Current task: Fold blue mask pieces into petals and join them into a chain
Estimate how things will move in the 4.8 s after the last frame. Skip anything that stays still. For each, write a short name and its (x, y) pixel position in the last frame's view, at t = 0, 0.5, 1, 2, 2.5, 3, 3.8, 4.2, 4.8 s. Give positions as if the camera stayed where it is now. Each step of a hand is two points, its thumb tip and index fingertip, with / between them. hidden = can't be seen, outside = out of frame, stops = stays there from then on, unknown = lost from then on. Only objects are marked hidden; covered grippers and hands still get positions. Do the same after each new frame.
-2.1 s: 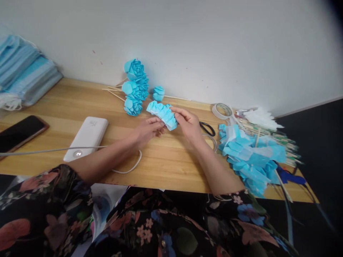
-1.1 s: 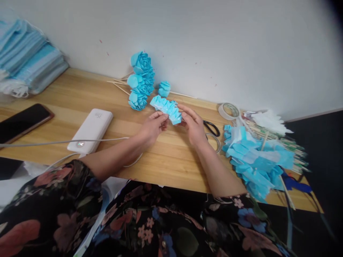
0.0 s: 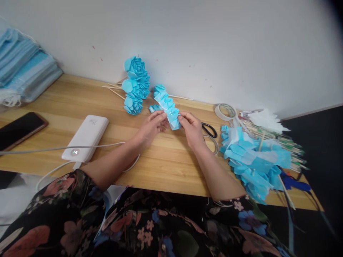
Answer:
blue pleated petal strip: (168, 109) (165, 109) (164, 109) (162, 108) (162, 106) (163, 107) (168, 111) (178, 121) (178, 127)
left hand: (169, 114)/(165, 116) (166, 112)/(161, 119) (165, 112)/(162, 119) (164, 115)/(161, 116) (165, 116)/(160, 117) (164, 116)/(161, 117) (169, 121)/(166, 122) (174, 132)/(173, 132) (169, 115)/(169, 121)
right hand: (177, 116)/(174, 115) (182, 111)/(173, 117) (175, 117)/(173, 118) (175, 118)/(172, 110) (170, 123)/(171, 116) (171, 122)/(171, 119) (183, 112)/(175, 109) (185, 111)/(178, 109) (180, 114)/(179, 116)

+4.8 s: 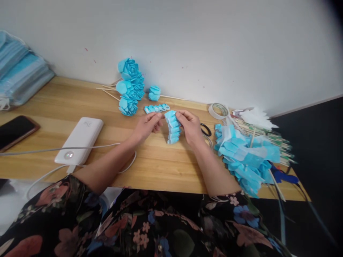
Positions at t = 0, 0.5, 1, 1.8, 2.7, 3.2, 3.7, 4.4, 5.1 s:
blue pleated petal strip: (173, 126) (169, 127) (171, 125) (169, 121) (170, 125) (169, 124) (167, 122) (161, 115) (159, 108)
left hand: (164, 115)/(164, 121) (161, 115)/(159, 121) (163, 113)/(161, 121) (161, 117)/(156, 122) (165, 119)/(160, 125) (165, 119)/(160, 124) (161, 115)/(156, 120) (152, 110)/(150, 114) (150, 106)/(147, 111)
right hand: (175, 113)/(174, 115) (179, 109)/(168, 115) (171, 117)/(171, 119) (173, 112)/(169, 117) (175, 113)/(171, 115) (174, 114)/(172, 117) (171, 115)/(172, 121) (169, 116)/(169, 122) (166, 123)/(167, 119)

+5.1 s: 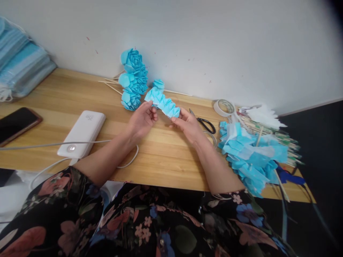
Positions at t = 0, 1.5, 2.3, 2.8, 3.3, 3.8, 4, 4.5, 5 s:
blue pleated petal strip: (163, 103) (161, 105) (190, 100) (211, 80) (201, 82) (188, 97) (186, 100) stops
blue pleated petal strip: (158, 104) (158, 104) (158, 104) (158, 104) (171, 97) stops
left hand: (154, 100)/(150, 106) (165, 112)/(162, 116) (173, 129)/(172, 133) (160, 105)/(159, 110) (166, 106)/(166, 110) (163, 109)/(163, 114) (163, 109)/(163, 114) (162, 108)/(161, 113) (166, 104)/(162, 110)
right hand: (170, 119)/(170, 114) (172, 118)/(170, 112) (197, 98)/(197, 101) (218, 78)/(218, 79) (207, 78)/(208, 79) (191, 92)/(191, 94) (187, 96)/(188, 97) stops

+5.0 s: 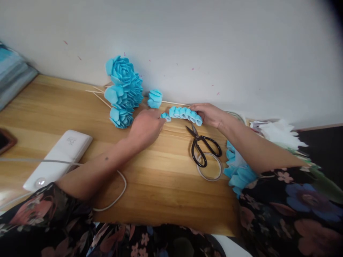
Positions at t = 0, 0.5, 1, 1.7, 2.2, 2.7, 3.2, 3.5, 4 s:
blue pleated petal strip: (186, 114) (186, 114) (185, 116) (184, 117) (183, 117) (183, 118) (181, 118) (176, 117) (172, 117)
blue pleated petal strip: (165, 116) (164, 115) (162, 115) (162, 115) (162, 115) (162, 115) (153, 119) stops
left hand: (162, 120)/(158, 125) (161, 124)/(160, 127) (162, 125)/(160, 128) (163, 124)/(160, 127) (163, 125)/(160, 128) (162, 125)/(160, 128) (165, 135)/(161, 138) (165, 139)/(163, 140) (162, 138)/(164, 140)
right hand: (188, 110)/(188, 110) (188, 111)/(187, 109) (186, 112)/(186, 111) (183, 112)/(185, 114) (186, 112)/(185, 110) (187, 110)/(186, 114) (189, 114)/(182, 113) (185, 118)/(177, 115) (174, 113)/(168, 113)

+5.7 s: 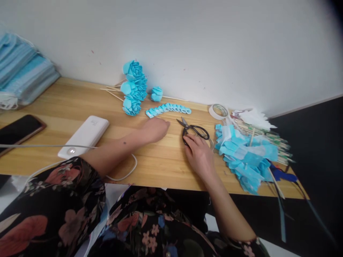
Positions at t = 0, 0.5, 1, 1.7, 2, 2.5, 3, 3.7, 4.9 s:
blue pleated petal strip: (178, 108) (178, 108) (178, 108) (173, 108) (170, 107) (167, 109) (166, 110) (168, 107) (180, 110)
black scissors: (191, 131) (168, 140) (164, 146) (169, 144) (169, 144) (169, 144) (169, 144) (169, 144) (161, 141)
thin tape ring: (206, 145) (189, 151) (187, 153) (185, 155) (185, 155) (185, 155) (185, 155) (185, 155) hidden
left hand: (165, 127)/(164, 128) (146, 126)/(146, 128) (147, 119)/(146, 120) (163, 119)/(165, 113) (163, 118)/(164, 112) (163, 117)/(162, 116) (162, 117)/(162, 113) (162, 117)/(161, 117) (161, 107)/(166, 100)
right hand: (187, 144)/(181, 138) (167, 161)/(159, 153) (162, 163)/(159, 157) (179, 109)/(171, 105) (178, 107)/(168, 104) (170, 108)/(162, 106) (168, 108)/(161, 108) (173, 105)/(164, 104) (165, 147)/(165, 134)

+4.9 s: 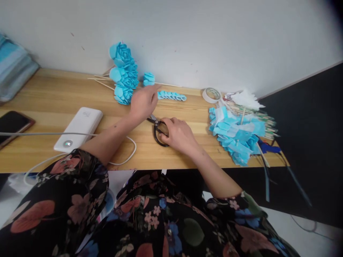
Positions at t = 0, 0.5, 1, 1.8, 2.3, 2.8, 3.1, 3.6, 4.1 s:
black scissors: (158, 128) (175, 117) (192, 109) (196, 115) (193, 116) (237, 98) (206, 123) (168, 133) (171, 133)
thin tape ring: hidden (187, 138) (178, 150) (169, 133) (175, 136) (209, 128) (207, 127) stops
left hand: (155, 93)/(160, 85) (184, 146)/(187, 146) (171, 160)/(166, 159) (167, 146)/(163, 146) (172, 145)/(166, 147) (207, 130)/(199, 132) (192, 152)/(190, 149) (166, 165)/(170, 165) (168, 170)/(172, 170)
right hand: (163, 133)/(162, 121) (176, 120)/(175, 110) (191, 114)/(191, 104) (177, 134)/(172, 126) (196, 120)/(196, 115) (237, 108)/(243, 91) (206, 128)/(205, 117) (171, 128)/(170, 124) (187, 104)/(190, 91)

